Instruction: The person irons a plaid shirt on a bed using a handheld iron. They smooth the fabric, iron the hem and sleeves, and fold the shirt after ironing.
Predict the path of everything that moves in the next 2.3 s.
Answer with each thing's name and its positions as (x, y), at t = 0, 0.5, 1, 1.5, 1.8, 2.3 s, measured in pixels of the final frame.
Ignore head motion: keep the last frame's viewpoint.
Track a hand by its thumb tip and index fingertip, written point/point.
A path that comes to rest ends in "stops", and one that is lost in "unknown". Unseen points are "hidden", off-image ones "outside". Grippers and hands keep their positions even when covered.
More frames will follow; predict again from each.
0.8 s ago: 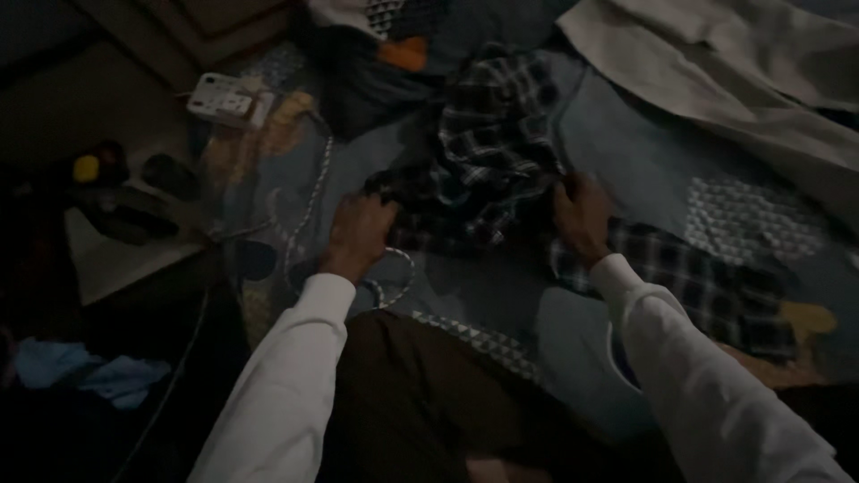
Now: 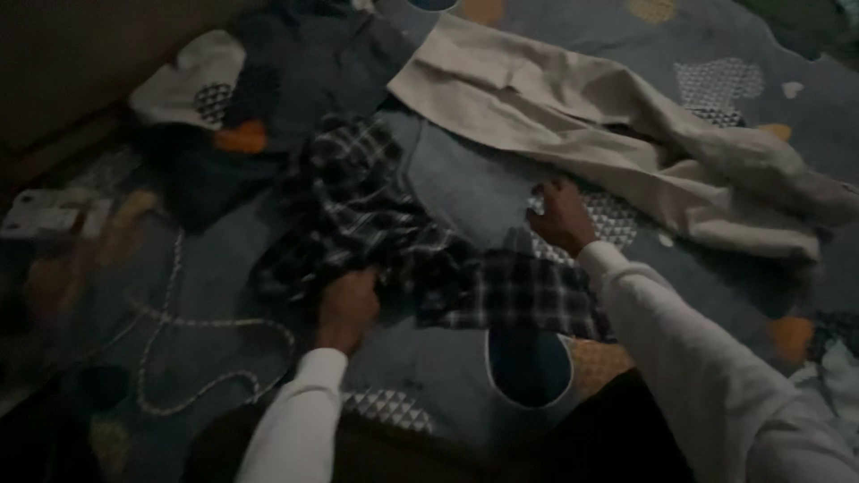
dark plaid shirt: (383, 241) (408, 214) (410, 214) (415, 208) (434, 219) (452, 211)
beige trousers: (617, 134) (617, 134) (608, 104) (571, 96) (498, 71) outside
left hand: (366, 283)/(367, 281) (471, 251)/(449, 240) (481, 241)/(465, 239) (471, 228)/(454, 226) (449, 201)/(440, 192) (459, 59)/(455, 10)
right hand: (529, 208)/(536, 185) (785, 163)/(796, 205) (770, 154)/(820, 179) (632, 135)/(657, 111) (542, 105)/(572, 57) (523, 58)/outside

